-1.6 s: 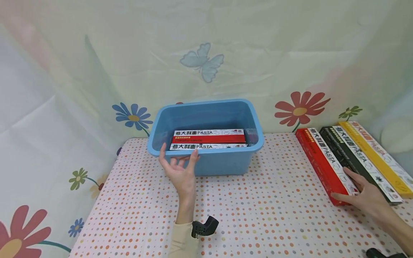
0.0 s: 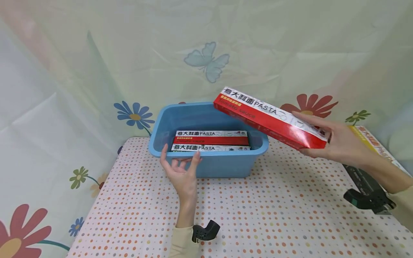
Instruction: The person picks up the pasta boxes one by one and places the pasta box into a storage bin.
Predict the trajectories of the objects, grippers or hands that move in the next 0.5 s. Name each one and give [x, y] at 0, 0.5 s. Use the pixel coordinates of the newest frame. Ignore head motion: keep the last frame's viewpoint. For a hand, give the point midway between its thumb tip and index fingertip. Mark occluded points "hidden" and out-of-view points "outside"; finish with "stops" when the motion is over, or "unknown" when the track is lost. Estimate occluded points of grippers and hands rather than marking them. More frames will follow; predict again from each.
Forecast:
red and white pasta box: [270, 119] [217, 133]
right hand: [307, 133] [250, 130]

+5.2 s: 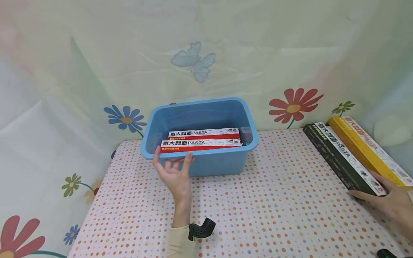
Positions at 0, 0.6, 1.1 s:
black and white pasta box: [343, 159] [319, 146] [247, 112]
right hand: [375, 180] [353, 158] [284, 120]

